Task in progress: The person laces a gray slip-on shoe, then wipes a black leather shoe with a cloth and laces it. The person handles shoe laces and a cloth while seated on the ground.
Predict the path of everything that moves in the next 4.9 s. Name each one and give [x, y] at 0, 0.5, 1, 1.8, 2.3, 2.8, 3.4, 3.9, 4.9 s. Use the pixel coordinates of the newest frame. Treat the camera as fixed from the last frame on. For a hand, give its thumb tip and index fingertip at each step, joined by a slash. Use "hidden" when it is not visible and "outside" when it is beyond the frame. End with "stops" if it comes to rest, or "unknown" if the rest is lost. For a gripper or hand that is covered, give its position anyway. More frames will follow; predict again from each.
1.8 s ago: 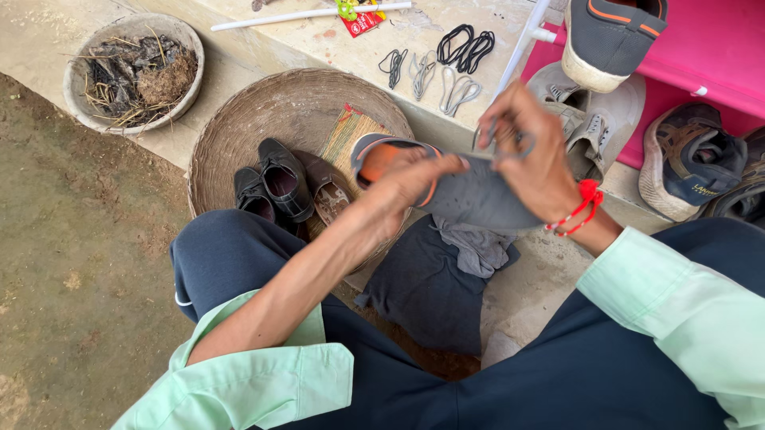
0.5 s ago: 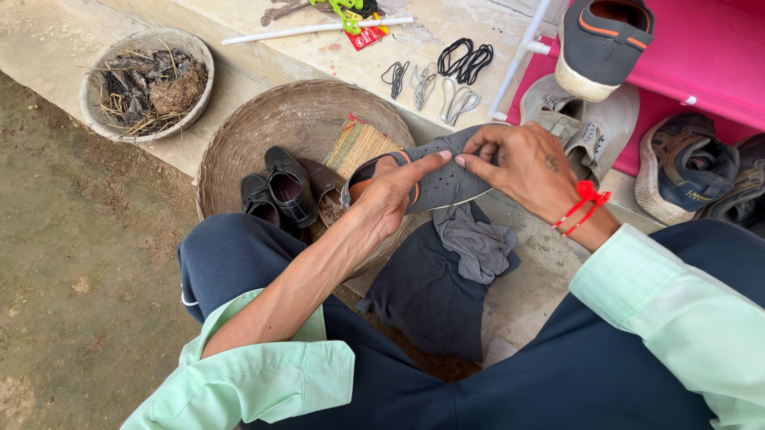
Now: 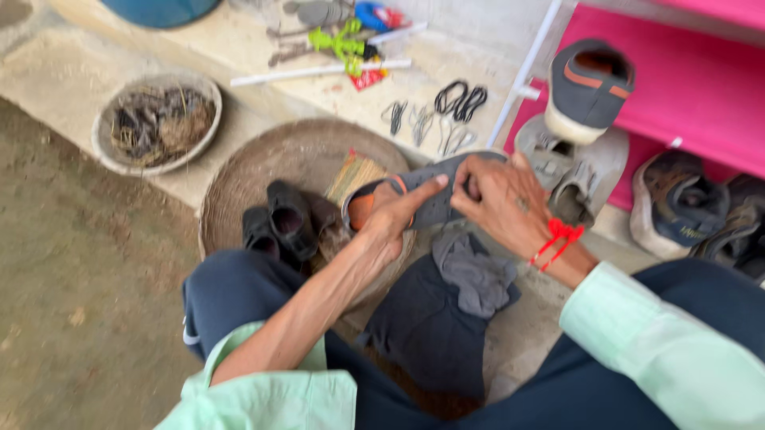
gray shoe with orange insole: [428, 195] [430, 187] [428, 181] [417, 182] [416, 180] [417, 178] [417, 182] stops
gray shoelace: [452, 201] [453, 196] [452, 187] [450, 188] [454, 179] [454, 176] [450, 178] [454, 182] [457, 186]
left hand: [439, 180]/[420, 189] [443, 179]/[434, 180] [445, 174]/[438, 170] [448, 179]/[426, 173] [435, 169]/[421, 166] [439, 167]/[417, 164] [442, 174]/[421, 170] [441, 174]/[425, 170] [444, 174]/[430, 170]

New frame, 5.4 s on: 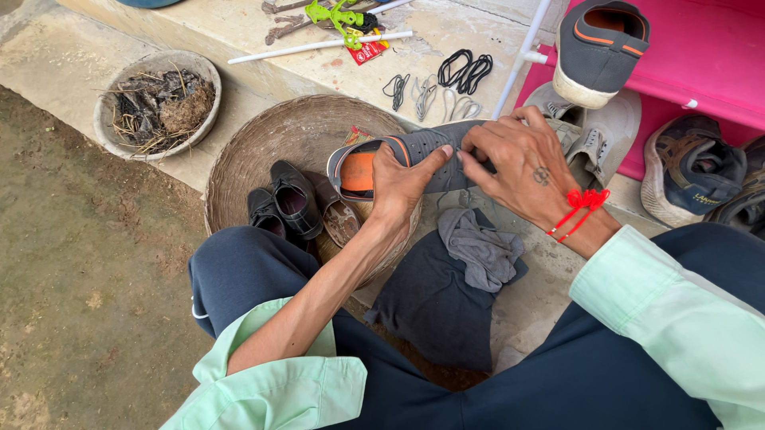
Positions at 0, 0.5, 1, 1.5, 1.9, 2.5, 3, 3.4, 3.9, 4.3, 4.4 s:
left hand: [448, 149]/[431, 144] [436, 142]/[419, 141] [446, 150]/[434, 146] [440, 150]/[423, 148] [431, 142]/[419, 142] [435, 142]/[423, 139] [442, 155]/[434, 151] [438, 152]/[432, 153] [435, 151]/[429, 152] [442, 157]/[433, 155] [443, 160]/[437, 158]
right hand: [461, 160]/[472, 153] [461, 173]/[479, 164] [464, 163]/[473, 156] [459, 165]/[469, 155] [469, 171]/[485, 165] [468, 167]/[484, 167] [459, 166]/[470, 159] [472, 176]/[493, 174] [470, 181]/[486, 174] [460, 166]/[471, 159] [459, 168]/[473, 163]

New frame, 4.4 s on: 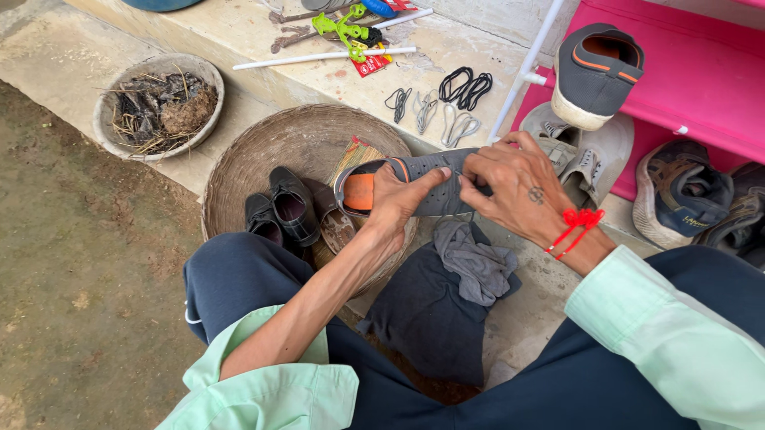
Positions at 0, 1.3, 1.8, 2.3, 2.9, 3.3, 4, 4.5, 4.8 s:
gray shoe with orange insole: [428, 183] [424, 178] [422, 173] [428, 179] [431, 183] [431, 183] [421, 168] [426, 174] [427, 176]
left hand: [445, 174]/[439, 171] [446, 169]/[433, 164] [445, 163]/[424, 158] [431, 149]/[422, 164] [437, 162]/[429, 168] [435, 159]/[429, 165] [443, 165]/[417, 153] [444, 170]/[417, 160] [451, 173]/[423, 160]

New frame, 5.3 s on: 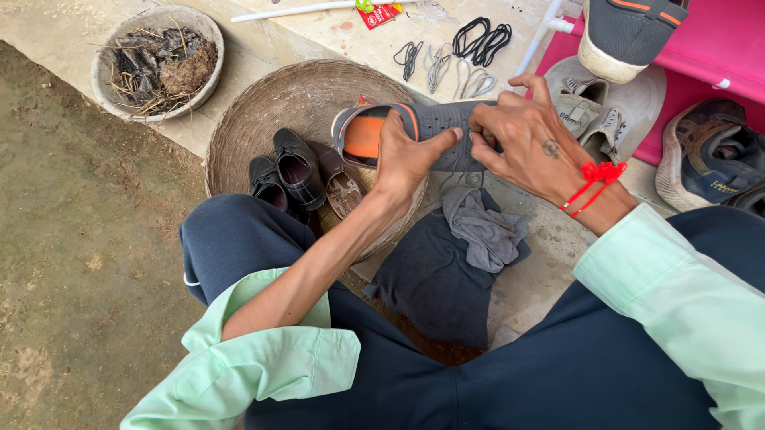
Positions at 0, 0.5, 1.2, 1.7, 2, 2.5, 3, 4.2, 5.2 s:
gray shoelace: [467, 147] [465, 150] [489, 155] [464, 148] [461, 146] [465, 145] [466, 138] [467, 143] [480, 132]
left hand: [456, 131]/[430, 118] [447, 120]/[439, 127] [429, 114]/[417, 116] [434, 127]/[428, 120] [441, 135]/[433, 125] [452, 135]/[419, 120] [445, 137]/[414, 130] [454, 139]/[439, 131] [452, 138]/[432, 137]
right hand: [472, 142]/[482, 138] [470, 141]/[474, 137] [507, 92]/[512, 82] [461, 150]/[479, 147] [468, 145]/[477, 132] [474, 140]/[483, 133] [487, 118]/[495, 103] [484, 131]/[486, 127] [529, 92]/[527, 89]

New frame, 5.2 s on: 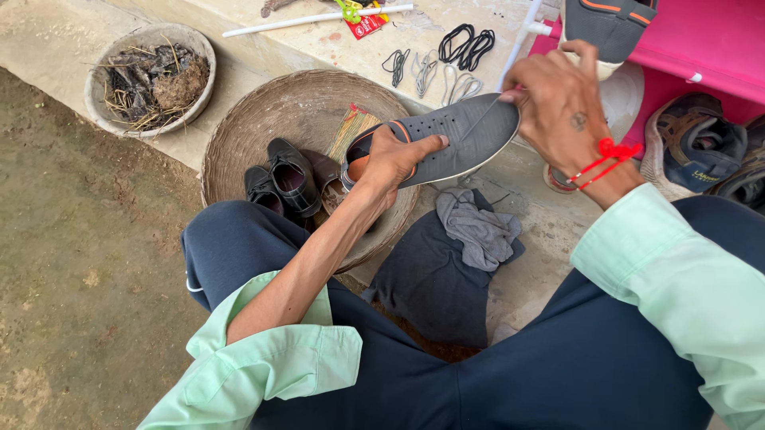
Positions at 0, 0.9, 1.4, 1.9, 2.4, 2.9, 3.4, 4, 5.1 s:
gray shoe with orange insole: [435, 143] [435, 145] [430, 147] [421, 124] [427, 125] [428, 126] [430, 127] [432, 127] [431, 140]
gray shoelace: [467, 135] [458, 140] [456, 141] [443, 130] [448, 128] [451, 129] stops
left hand: [440, 142]/[422, 141] [441, 142]/[427, 138] [442, 142]/[432, 142] [432, 138]/[416, 136] [435, 140]/[419, 133] [438, 141]/[413, 134] [442, 143]/[405, 135] [443, 144]/[422, 132] [440, 132]/[429, 136]
right hand: [512, 95]/[510, 92] [477, 131]/[474, 127] [480, 126]/[481, 119] [453, 148]/[462, 133] [461, 139]/[465, 131] [465, 136]/[466, 135] [464, 137]/[466, 139] [463, 135]/[464, 142] [472, 128]/[470, 119]

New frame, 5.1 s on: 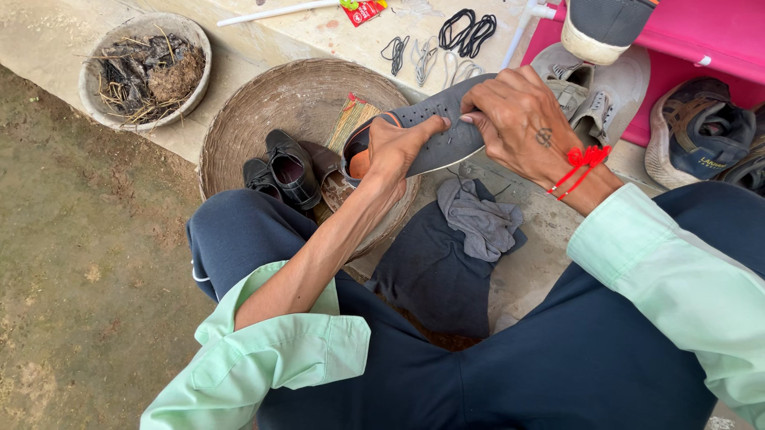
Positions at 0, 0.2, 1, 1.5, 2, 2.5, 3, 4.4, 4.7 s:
gray shoe with orange insole: [433, 130] [429, 130] [435, 139] [439, 122] [441, 119] [445, 95] [438, 100] [422, 115] [422, 121]
gray shoelace: [455, 123] [455, 123] [459, 131] [463, 115] [465, 113] [457, 116] [456, 124] [453, 135] [451, 142]
left hand: [442, 122]/[431, 127] [444, 122]/[433, 126] [455, 126]/[447, 122] [465, 138]/[424, 116] [469, 137]/[422, 112] [461, 116]/[419, 109] [446, 103]/[434, 106] [445, 110]/[402, 117] [434, 119]/[404, 117]
right hand: [474, 117]/[472, 108] [475, 118]/[471, 110] [475, 103]/[472, 103] [493, 100]/[485, 98] [491, 100]/[486, 101] [475, 113]/[476, 115] [463, 125]/[468, 119] [458, 144]/[467, 123] [472, 132]/[459, 121]

